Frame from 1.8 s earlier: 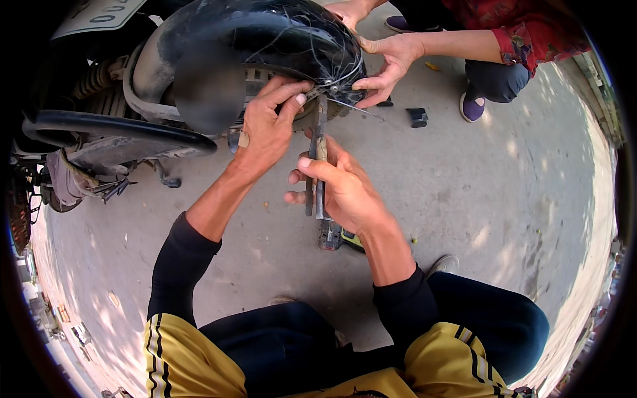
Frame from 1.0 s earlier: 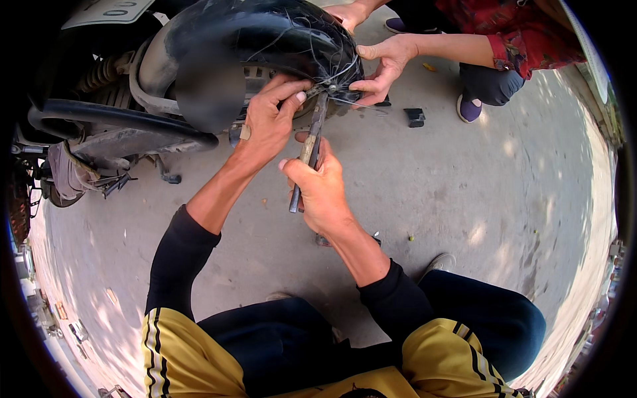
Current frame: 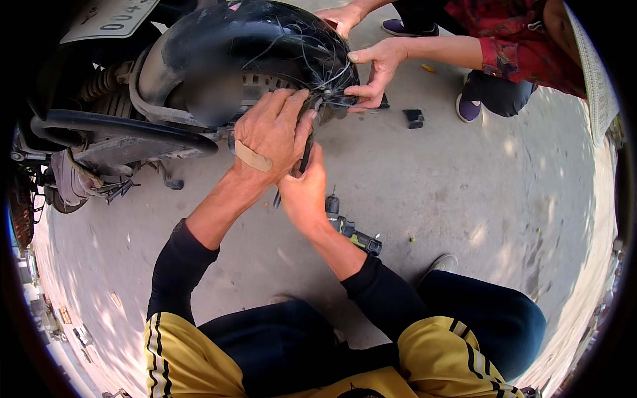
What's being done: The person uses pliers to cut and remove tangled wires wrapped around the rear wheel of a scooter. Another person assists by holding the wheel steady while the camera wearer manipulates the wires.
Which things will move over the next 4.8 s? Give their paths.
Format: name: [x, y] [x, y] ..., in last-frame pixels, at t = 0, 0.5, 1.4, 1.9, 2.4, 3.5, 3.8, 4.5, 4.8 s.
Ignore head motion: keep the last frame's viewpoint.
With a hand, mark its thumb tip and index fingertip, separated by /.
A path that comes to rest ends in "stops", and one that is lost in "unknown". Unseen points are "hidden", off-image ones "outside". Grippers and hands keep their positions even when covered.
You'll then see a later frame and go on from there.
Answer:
metal pliers: [303, 157] [301, 153] [297, 147] [298, 150] [323, 166] [306, 153] [305, 155] [304, 150] [294, 152]
left hand: [307, 116]/[304, 95] [351, 135]/[366, 110] [305, 104]/[310, 81] [303, 97]/[305, 96] [303, 97]/[306, 94] [299, 96]/[302, 93] [299, 96]/[304, 93] stops
right hand: [270, 159]/[292, 147] [267, 169]/[272, 165] [273, 165]/[292, 151] [282, 170]/[299, 147] [326, 190]/[327, 165] [312, 184]/[290, 151] [312, 182]/[288, 149] [312, 167]/[276, 143] [282, 163]/[270, 166]

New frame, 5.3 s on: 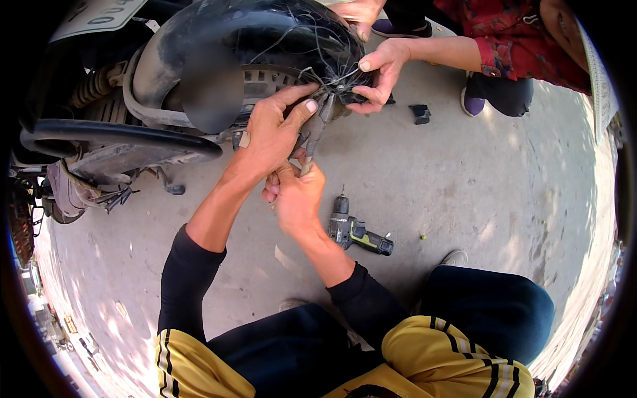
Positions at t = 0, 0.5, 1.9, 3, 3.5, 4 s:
metal pliers: [309, 144] [314, 139] [352, 148] [343, 115] [349, 117] [346, 112]
thin metal wire: [324, 92] [315, 90] [308, 94] [316, 90] [309, 91] [306, 81]
left hand: [316, 107]/[313, 89] [312, 100]/[301, 88] [287, 88]/[294, 89] [288, 96]/[299, 95] [292, 94]/[299, 92] [318, 109]/[316, 110]
right hand: [276, 156]/[280, 152] [298, 159]/[298, 158] [354, 158]/[344, 163] [340, 126]/[349, 142] [336, 133]/[352, 144] [334, 123]/[352, 141]

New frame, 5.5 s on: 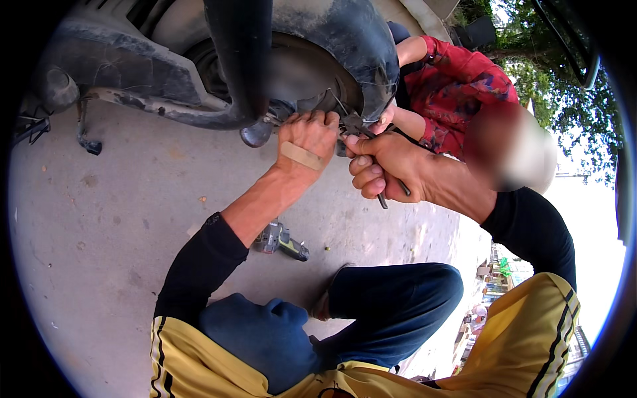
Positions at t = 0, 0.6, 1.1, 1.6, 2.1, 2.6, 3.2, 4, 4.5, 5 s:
metal pliers: [365, 137] [353, 137] [339, 147] [338, 206] stops
thin metal wire: [335, 101] [336, 102] [323, 100] [314, 106] [315, 107] [312, 104] [320, 106] [319, 110] [324, 110] [327, 106]
left hand: [328, 128]/[325, 125] [335, 108]/[327, 105] [325, 98]/[315, 97] [313, 91]/[306, 94] [317, 92]/[309, 95] [312, 88]/[308, 94] [322, 91]/[315, 88] [318, 93]/[310, 93] [325, 93]/[317, 92] [324, 94]/[318, 95]
right hand: [347, 138]/[356, 153] [335, 139]/[344, 155] [343, 159]/[342, 170] [345, 172]/[339, 162] [361, 106]/[365, 89] [352, 117]/[364, 88] [333, 123]/[373, 90] [330, 162]/[357, 129] [308, 217]/[314, 201] [334, 113]/[304, 123]

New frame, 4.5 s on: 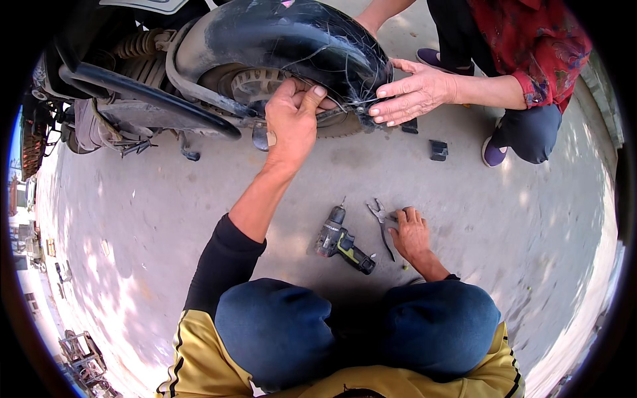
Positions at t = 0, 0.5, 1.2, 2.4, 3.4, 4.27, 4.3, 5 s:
thin metal wire: [336, 102] [338, 98] [320, 94] [322, 98] [331, 101] [332, 106] [331, 107] [320, 102]
left hand: [324, 85]/[323, 87] [325, 86]/[324, 89] [291, 96]/[286, 76] [306, 97]/[297, 96] [310, 99]/[303, 101] [325, 114]/[323, 93] [324, 114]/[323, 93] [322, 113]/[319, 96]
right hand: [390, 229]/[398, 211] [345, 103]/[328, 121] [340, 99]/[323, 122] [333, 98]/[321, 121] [326, 96]/[315, 118] [325, 132]/[320, 122] [320, 132]/[315, 123] [305, 119]/[306, 118]

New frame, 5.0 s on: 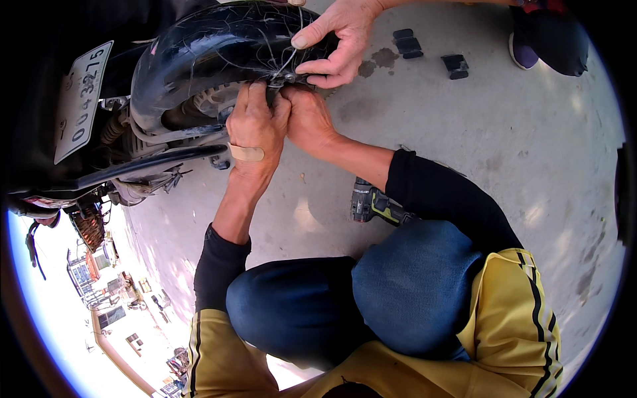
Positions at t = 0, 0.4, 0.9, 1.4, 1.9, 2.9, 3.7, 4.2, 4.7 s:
metal pliers: [400, 152] [400, 152] [400, 152] [408, 160] [413, 166] [327, 145] [295, 133] [282, 130] [280, 122]
thin metal wire: [276, 82] [273, 84] [272, 85] [291, 93] [296, 92] [303, 81] [294, 79] [288, 85] [281, 87]
left hand: [279, 94]/[266, 80] [278, 96]/[265, 90] [271, 96]/[260, 88] [272, 82]/[283, 94] [272, 82]/[286, 97] [282, 75]/[295, 85] [280, 79]/[286, 80] [283, 78]/[290, 81] [293, 92]/[286, 87]
right hand: [274, 104]/[277, 101] [275, 100]/[279, 95] [297, 97]/[300, 93] [318, 109]/[325, 101] [415, 189]/[420, 156] [347, 147]/[342, 145] [313, 125]/[313, 127] [305, 126]/[310, 131] [312, 130]/[314, 131]

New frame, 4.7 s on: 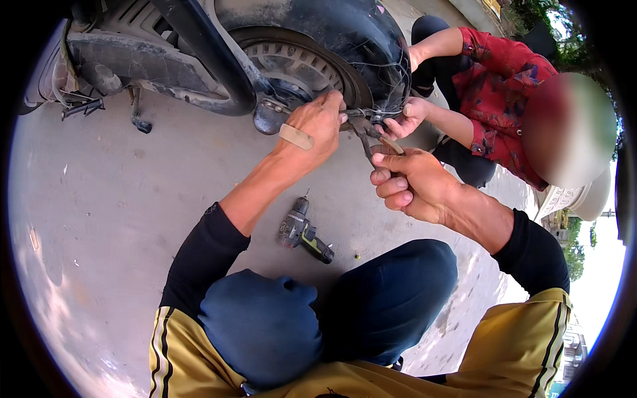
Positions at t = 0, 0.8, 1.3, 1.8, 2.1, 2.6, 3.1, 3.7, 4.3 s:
metal pliers: [374, 141] [379, 137] [373, 143] [357, 157] [359, 177] [352, 185] [341, 161] [336, 138] [341, 143]
thin metal wire: [353, 111] [353, 112] [370, 115] [357, 110] [341, 118] [336, 117] [326, 111] [314, 109] [322, 108]
left hand: [339, 116]/[335, 109] [340, 117]/[338, 110] [358, 110]/[350, 110] [348, 105]/[336, 108] [338, 101]/[330, 106] [334, 95]/[336, 103] [325, 95]/[325, 105] [317, 100]/[313, 107] [326, 99]/[320, 100]
right hand: [375, 158]/[379, 160] [378, 151]/[382, 153] [367, 160]/[371, 162] [374, 170]/[358, 180] [379, 192]/[356, 195] [356, 207]/[341, 197] [339, 184]/[323, 174] [338, 156]/[326, 150] [340, 162]/[338, 171]

